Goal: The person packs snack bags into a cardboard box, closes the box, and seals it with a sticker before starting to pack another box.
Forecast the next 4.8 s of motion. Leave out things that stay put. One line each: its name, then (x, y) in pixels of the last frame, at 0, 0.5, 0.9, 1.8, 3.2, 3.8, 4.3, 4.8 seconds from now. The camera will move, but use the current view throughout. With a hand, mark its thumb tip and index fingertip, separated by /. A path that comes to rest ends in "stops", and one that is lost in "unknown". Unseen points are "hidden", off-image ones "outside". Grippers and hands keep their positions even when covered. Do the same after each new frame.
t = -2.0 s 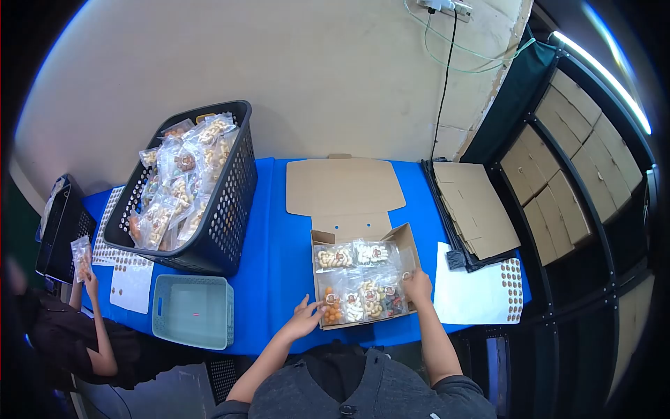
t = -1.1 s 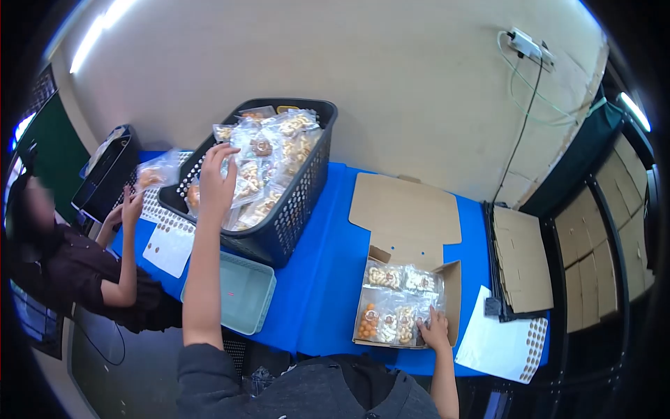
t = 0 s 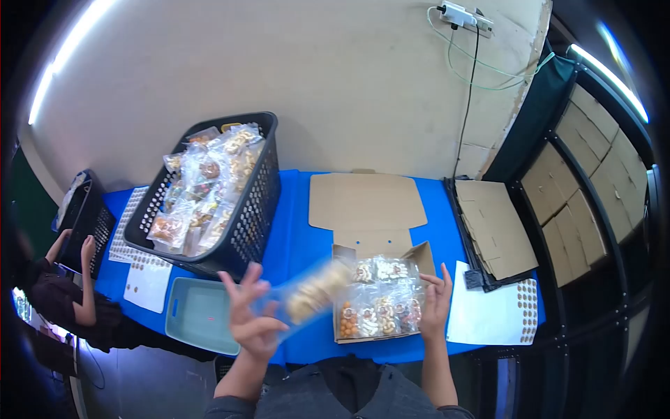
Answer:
clear bag of pale curled snacks: (314, 293) (341, 328) (355, 293) (488, 281) (470, 285) (482, 290) (505, 276) (497, 278)
left hand: (281, 307)/(280, 330) (333, 320)/(335, 318) (356, 304)/(355, 282) (421, 310)/(409, 290) (405, 300)/(398, 279) (421, 302)/(423, 299) (422, 298)/(413, 275) (417, 301)/(417, 289)
right hand: (432, 286)/(429, 272) (363, 344)/(356, 310) (361, 303)/(361, 295) (418, 298)/(414, 296) (428, 285)/(413, 279) (426, 300)/(419, 288) (442, 283)/(425, 278) (427, 292)/(423, 289)

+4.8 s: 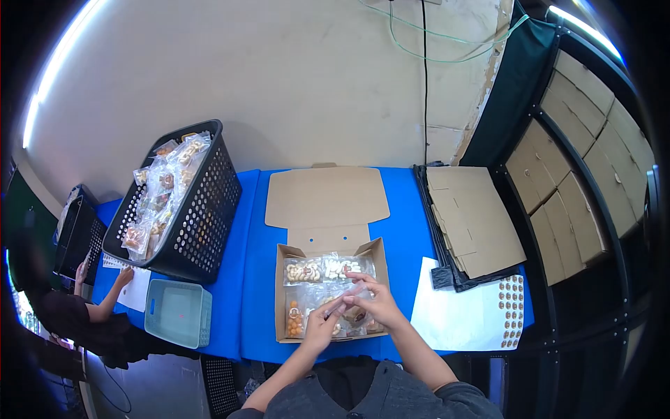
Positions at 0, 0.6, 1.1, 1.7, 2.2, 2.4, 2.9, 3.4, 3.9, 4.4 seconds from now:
cardboard box with hinged lid: (331, 291) (331, 291) (331, 291) (333, 294) (343, 297) (347, 298) (351, 299) (357, 303) (352, 303) (306, 275)
clear bag of pale curled snacks: (354, 307) (370, 248) (331, 267) (330, 256) (330, 256) (330, 256) (330, 256) hidden hidden hidden
left hand: (341, 308)/(345, 294) (267, 291)/(273, 274) (265, 287)/(273, 277) (274, 252)/(280, 251) (292, 248)/(293, 248) (291, 244)/(294, 244) (320, 269)/(296, 252) (315, 301)/(308, 287) (293, 330)/(301, 324) (269, 309)/(257, 295)
right hand: (349, 299)/(347, 295) (387, 263)/(379, 263) (362, 287)/(356, 289) (379, 245)/(387, 247) (389, 235)/(380, 240) (398, 242)/(388, 244) (389, 253)/(392, 250) (401, 295)/(405, 272) (405, 312)/(405, 299) (346, 295)/(354, 268)

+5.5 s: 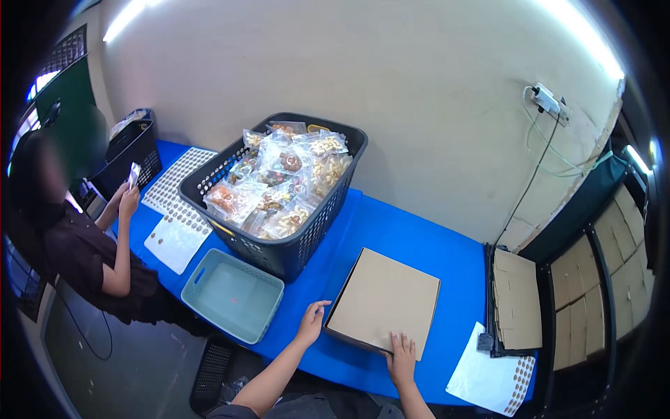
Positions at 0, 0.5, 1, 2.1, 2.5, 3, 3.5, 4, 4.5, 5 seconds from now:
left hand: (326, 310)/(330, 303) (333, 311)/(337, 299) (335, 313)/(340, 299) (334, 340)/(334, 307) (326, 332)/(334, 315) (334, 330)/(334, 318) (334, 323)/(338, 311) (339, 324)/(349, 308) (339, 336)/(347, 323) (327, 335)/(333, 323)
right hand: (384, 353)/(394, 335) (386, 353)/(402, 336) (392, 350)/(410, 333) (378, 348)/(383, 335) (393, 349)/(397, 340) (418, 344)/(429, 337) (413, 342)/(426, 338) (377, 327)/(390, 314) (376, 353)/(391, 328) (378, 349)/(392, 323)

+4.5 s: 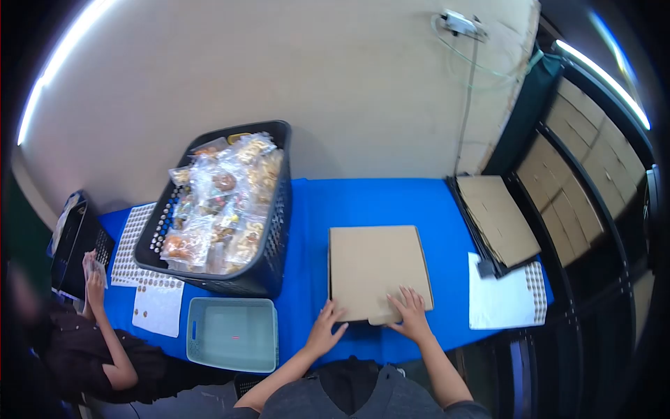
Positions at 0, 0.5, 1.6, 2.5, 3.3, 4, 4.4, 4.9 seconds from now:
cardboard box with hinged lid: (378, 272) (380, 277) (379, 273) (379, 272) (372, 272) (395, 275) (436, 279) (446, 278)
left hand: (346, 327)/(347, 311) (334, 332)/(334, 318) (319, 308)/(321, 298) (315, 309)/(316, 298) (349, 335)/(356, 311) (376, 345)/(391, 326) (462, 324)/(465, 308) (460, 322)/(466, 304)
right hand: (388, 326)/(390, 297) (388, 322)/(389, 293) (390, 318)/(391, 294) (389, 316)/(389, 291) (376, 281)/(383, 268) (400, 283)/(406, 265) (507, 284)/(505, 281) (526, 295)/(532, 290)

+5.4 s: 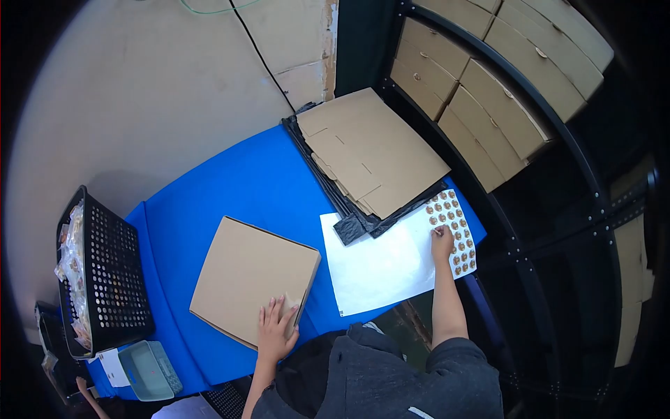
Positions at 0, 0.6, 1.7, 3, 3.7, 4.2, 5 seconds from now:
round brown sticker: (438, 231) (341, 254) (304, 301) stops
right hand: (431, 230)/(436, 231) (346, 251)/(343, 253) (308, 301)/(306, 300) stops

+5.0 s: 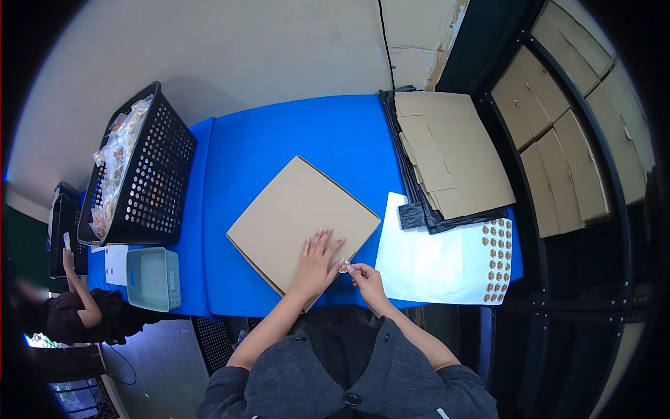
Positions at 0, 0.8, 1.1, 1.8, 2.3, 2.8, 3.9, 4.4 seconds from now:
right hand: (350, 268)/(346, 269) (351, 268)/(352, 268) (359, 262)/(359, 263) (339, 264)/(351, 263) (336, 267)/(347, 263) (341, 262)/(346, 263) (348, 263)/(348, 266) (348, 269)/(345, 270)

